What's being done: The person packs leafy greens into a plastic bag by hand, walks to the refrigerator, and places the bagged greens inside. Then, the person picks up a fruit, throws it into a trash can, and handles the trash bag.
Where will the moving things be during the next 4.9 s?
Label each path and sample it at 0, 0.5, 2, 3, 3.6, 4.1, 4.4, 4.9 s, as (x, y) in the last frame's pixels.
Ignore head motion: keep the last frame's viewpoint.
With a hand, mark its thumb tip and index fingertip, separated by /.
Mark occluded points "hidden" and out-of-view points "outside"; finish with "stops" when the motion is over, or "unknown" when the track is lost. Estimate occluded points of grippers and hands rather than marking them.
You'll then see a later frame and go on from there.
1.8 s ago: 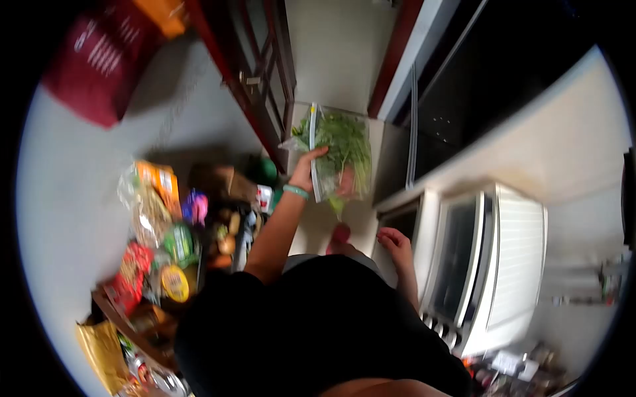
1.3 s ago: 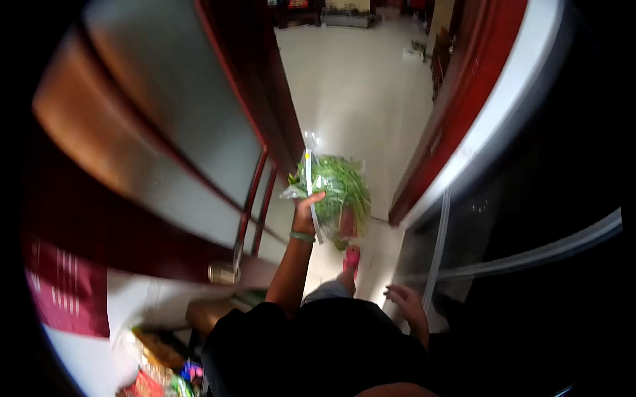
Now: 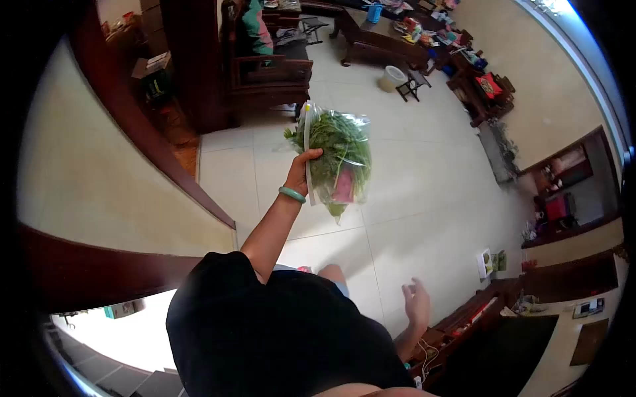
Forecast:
plastic bags of leafy greens: (336, 157) (298, 148) (257, 182) (286, 197) (277, 177) (294, 201) (287, 209) (295, 208)
upper refrigerator door: hidden hidden (379, 29) (445, 103) (450, 177) (448, 289) (422, 326) (416, 333)
left hand: (318, 149)/(329, 145) (292, 156)/(287, 150) (260, 197)/(254, 189) (288, 206)/(285, 196) (280, 191)/(277, 178) (291, 216)/(295, 192) (279, 220)/(294, 201) (285, 209)/(299, 203)
right hand: (406, 287)/(414, 280) (404, 189)/(404, 177) (312, 164)/(305, 156) (366, 81)/(369, 80) (344, 181)/(349, 181) (318, 326)/(321, 334) (306, 385)/(324, 395) (325, 396)/outside

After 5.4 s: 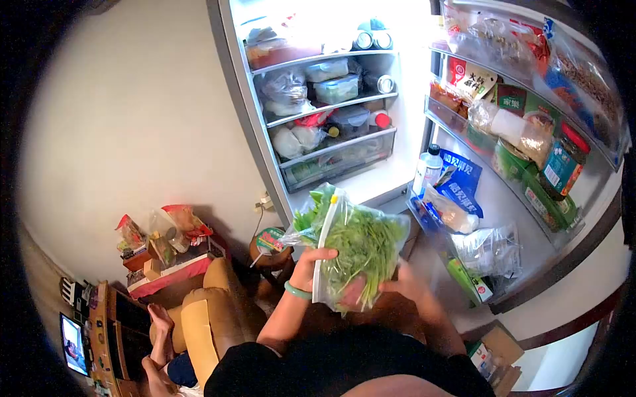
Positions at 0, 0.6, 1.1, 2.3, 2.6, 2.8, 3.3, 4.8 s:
plastic bags of leafy greens: (353, 245) (378, 231) (396, 240) (403, 240) (401, 241) (402, 240) (393, 237) (386, 89)
left hand: (333, 253)/(343, 233) (366, 225)/(375, 223) (389, 94)/(372, 66) (326, 88)/(319, 67) (320, 83)/(319, 65) (318, 82)/(320, 70) (370, 155)/(370, 140) (374, 75)/(378, 73)
right hand: (375, 287)/(379, 250) (396, 252)/(384, 245) (415, 260)/(406, 253) (425, 251)/(421, 241) (423, 251)/(419, 242) (424, 250)/(420, 240) (416, 246)/(410, 236) (408, 199)/(408, 179)

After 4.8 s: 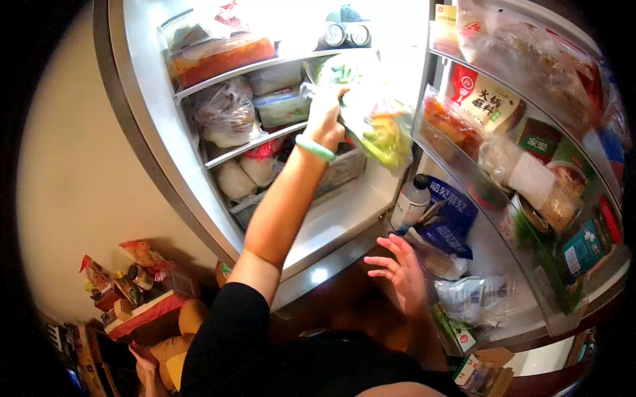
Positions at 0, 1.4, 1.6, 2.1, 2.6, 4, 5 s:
plastic bags of leafy greens: (364, 104) (344, 149) (333, 193) (299, 267) (296, 305) (316, 189) (276, 206)
clear plastic crisper drawer: (328, 176) (328, 176) (328, 176) (328, 176) (304, 200) (325, 236) (328, 231)
left hand: (348, 85)/(353, 82) (334, 148)/(336, 139) (328, 209)/(325, 193) (298, 295)/(294, 282) (287, 334)/(276, 312) (309, 213)/(315, 171) (329, 226)/(334, 191)
right hand: (399, 277)/(394, 234) (387, 272)/(392, 234) (414, 272)/(392, 238) (329, 210)/(315, 218) (311, 188)/(309, 190) (330, 222)/(326, 222) (327, 224)/(322, 220)

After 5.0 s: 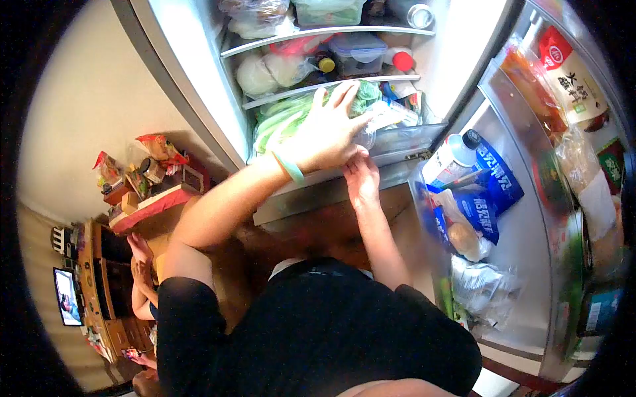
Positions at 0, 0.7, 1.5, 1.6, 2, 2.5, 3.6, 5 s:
plastic bags of leafy greens: (308, 114) (302, 113) (307, 118) (310, 114) (317, 110) (325, 107) (318, 110) (327, 112)
clear plastic crisper drawer: (358, 151) (350, 130) (352, 133) (351, 131) (342, 133) (346, 119) (337, 119) (336, 116)
left hand: (360, 150)/(375, 113) (349, 124)/(350, 99) (363, 126)/(355, 95) (347, 129)/(360, 98) (322, 140)/(322, 114) (321, 123)/(321, 106) (379, 119)/(367, 98) (381, 112)/(380, 88)
right hand: (359, 152)/(355, 147) (350, 130)/(344, 125) (355, 134)/(349, 131) (355, 131)/(348, 131) (355, 133)/(351, 132) (349, 121)/(346, 120) (351, 116)/(347, 113) (351, 117)/(346, 123)

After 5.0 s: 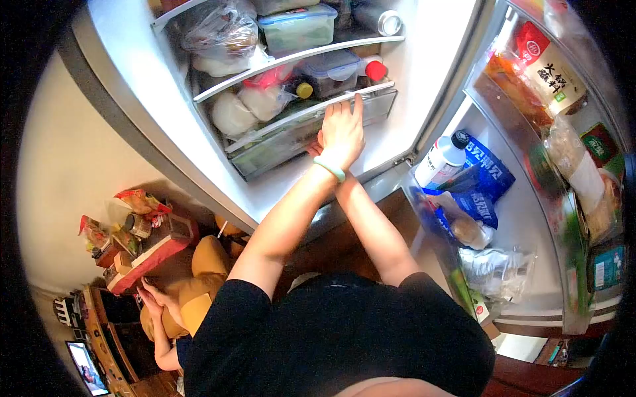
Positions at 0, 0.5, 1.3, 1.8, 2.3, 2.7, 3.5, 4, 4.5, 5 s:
upper refrigerator door: (537, 174) (537, 174) (537, 174) (551, 209) (431, 262) (366, 150) (461, 92) (461, 92) (461, 92) hidden
left hand: (360, 122)/(355, 97) (377, 200)/(366, 208) (390, 284)/(394, 286) (488, 396)/(506, 390) (427, 385)/outside (281, 318)/(205, 297) (487, 334)/(444, 380) unknown
right hand: (328, 130)/(323, 136) (321, 122)/(318, 126) (512, 375)/(523, 374) (532, 343)/(538, 317) (449, 383)/(445, 371) (425, 395)/(417, 378) outside/(449, 383) outside (541, 367)/(540, 359) (577, 310)/(574, 305)

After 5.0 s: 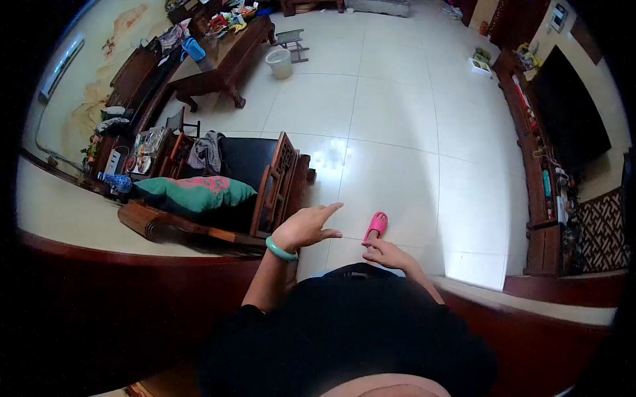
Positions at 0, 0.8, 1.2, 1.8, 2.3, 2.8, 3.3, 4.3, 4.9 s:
left hand: (344, 236)/(344, 205) (382, 85)/(382, 76) (449, 105)/(453, 105) (503, 155)/(503, 155) (540, 158)/(538, 159) (475, 151)/(471, 153) (500, 60)/(499, 60) outside (422, 5)/(422, 7)
right hand: (366, 256)/(366, 244) (414, 113)/(417, 114) (470, 175)/(473, 179) (502, 230)/(502, 242) (547, 245)/(546, 247) (567, 151)/(565, 153) (537, 125)/(536, 127) (488, 36)/(490, 39) outside

